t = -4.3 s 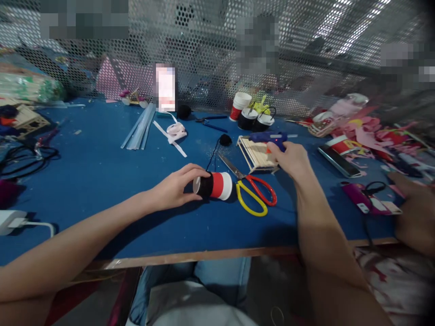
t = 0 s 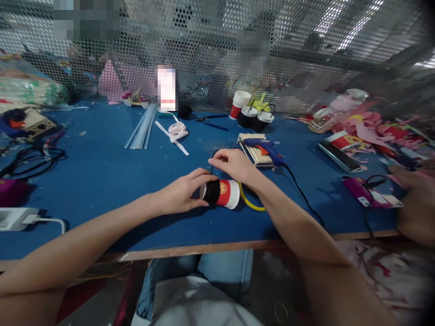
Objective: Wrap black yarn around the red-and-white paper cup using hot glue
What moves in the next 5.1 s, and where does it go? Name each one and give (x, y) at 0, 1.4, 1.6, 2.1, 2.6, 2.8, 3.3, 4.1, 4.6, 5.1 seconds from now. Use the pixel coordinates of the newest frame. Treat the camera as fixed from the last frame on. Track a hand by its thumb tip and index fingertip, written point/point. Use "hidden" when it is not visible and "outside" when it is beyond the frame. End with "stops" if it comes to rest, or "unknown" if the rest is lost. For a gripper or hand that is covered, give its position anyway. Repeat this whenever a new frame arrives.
red-and-white paper cup wrapped with black yarn: (220, 193) (218, 192) (217, 187) (213, 180) (210, 176) (210, 175) (210, 175) (213, 179) stops
blue hot glue gun: (265, 148) (262, 146) (262, 144) (257, 153) (252, 172) (252, 175) (253, 173) (254, 170) (252, 168) (254, 172)
left hand: (208, 203)/(220, 179) (207, 202)/(217, 178) (204, 194)/(215, 174) (206, 188)/(212, 168) (205, 186)/(209, 165) (205, 186)/(210, 165) (204, 186)/(210, 165) (202, 186)/(212, 168) (204, 186)/(213, 171) (205, 189)/(212, 167)
right hand: (210, 159)/(215, 164) (268, 150)/(269, 151) (265, 153)/(268, 150) (252, 167)/(249, 167) (247, 185)/(244, 187) (252, 187)/(244, 189) unknown

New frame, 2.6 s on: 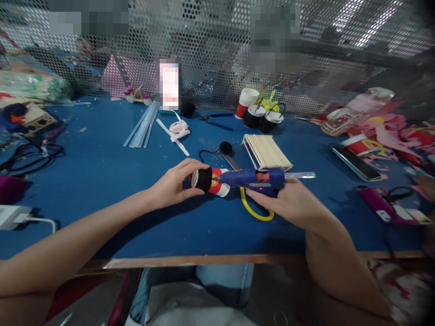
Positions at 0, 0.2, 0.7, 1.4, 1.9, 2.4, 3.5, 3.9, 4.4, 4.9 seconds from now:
red-and-white paper cup wrapped with black yarn: (210, 180) (210, 179) (209, 180) (212, 184) stops
blue hot glue gun: (257, 179) (256, 182) (257, 180) (259, 177) (257, 174) (259, 179) (260, 179) (257, 176) (277, 144) (268, 148)
left hand: (204, 191)/(210, 169) (204, 191)/(210, 168) (203, 191)/(210, 168) (201, 191)/(213, 172) (203, 191)/(214, 175) (204, 194)/(212, 171) (205, 198)/(214, 173) (205, 200)/(215, 175) (204, 195)/(214, 175) (203, 195)/(213, 174)

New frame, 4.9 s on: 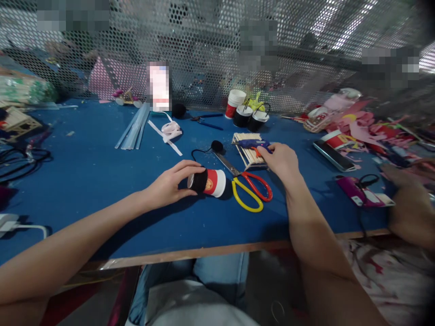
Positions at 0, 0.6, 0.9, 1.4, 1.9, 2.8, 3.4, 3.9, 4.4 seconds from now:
red-and-white paper cup wrapped with black yarn: (207, 182) (215, 191) (214, 191) (214, 192) (215, 197) (217, 196) (216, 196) (213, 191) (216, 197)
left hand: (197, 191)/(205, 170) (198, 195)/(213, 187) (197, 194)/(214, 188) (204, 205)/(208, 177) (205, 209)/(208, 183) (204, 207)/(213, 187) (206, 215)/(212, 184) (205, 200)/(207, 179) (205, 210)/(217, 183)
right hand: (260, 148)/(267, 150) (205, 168)/(206, 182) (207, 175)/(209, 174) (220, 158)/(227, 161) (220, 156)/(227, 161) (211, 170)/(218, 174) (211, 172)/(217, 178) (211, 170)/(217, 175) (201, 168)/(208, 172)

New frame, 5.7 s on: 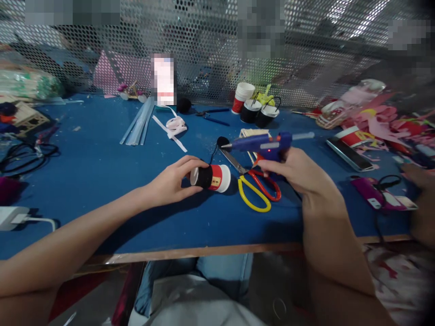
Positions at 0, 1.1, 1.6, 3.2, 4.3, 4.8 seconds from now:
blue hot glue gun: (264, 146) hidden (252, 176) (254, 171) (254, 176) (256, 170)

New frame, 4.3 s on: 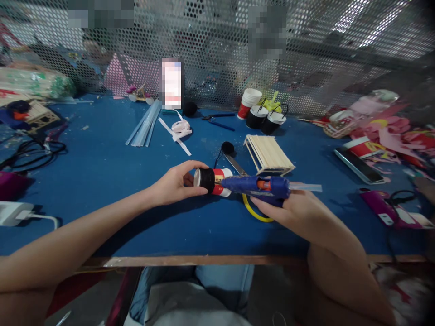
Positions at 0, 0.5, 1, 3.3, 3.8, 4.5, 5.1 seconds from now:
red-and-white paper cup wrapped with black yarn: (213, 181) (216, 188) (216, 185) (217, 184) (225, 199) (221, 197) (224, 199)
blue hot glue gun: (260, 186) (262, 179) (261, 180) (268, 147) (275, 152) stops
left hand: (207, 192)/(207, 169) (206, 198)/(214, 178) (207, 196)/(211, 172) (208, 197)/(211, 173) (210, 212)/(224, 194) (211, 201)/(214, 180) (209, 208)/(221, 187)
right hand: (260, 193)/(254, 201) (259, 188)/(259, 196) (257, 189)/(262, 201) (259, 155)/(279, 150) (226, 167)/(217, 189) (234, 156)/(232, 163) (221, 165)/(225, 175)

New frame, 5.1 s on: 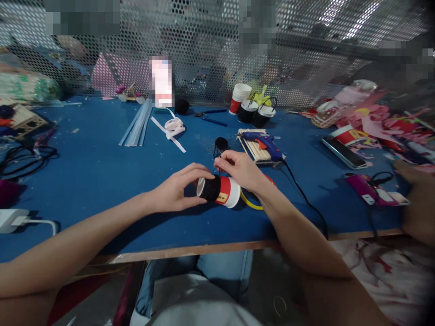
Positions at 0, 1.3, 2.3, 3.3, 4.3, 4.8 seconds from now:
red-and-white paper cup wrapped with black yarn: (219, 190) (220, 192) (213, 182) (203, 169) stops
blue hot glue gun: (264, 143) (264, 143) (260, 140) (247, 165) (244, 172) (245, 170)
left hand: (206, 200)/(216, 179) (209, 203)/(215, 181) (201, 193)/(210, 170) (197, 179)/(202, 158) stops
right hand: (214, 159)/(219, 168) (217, 165)/(223, 169) (268, 149)/(269, 148) (238, 175)/(248, 182) (239, 181)/(238, 182) (241, 177)/(240, 179)

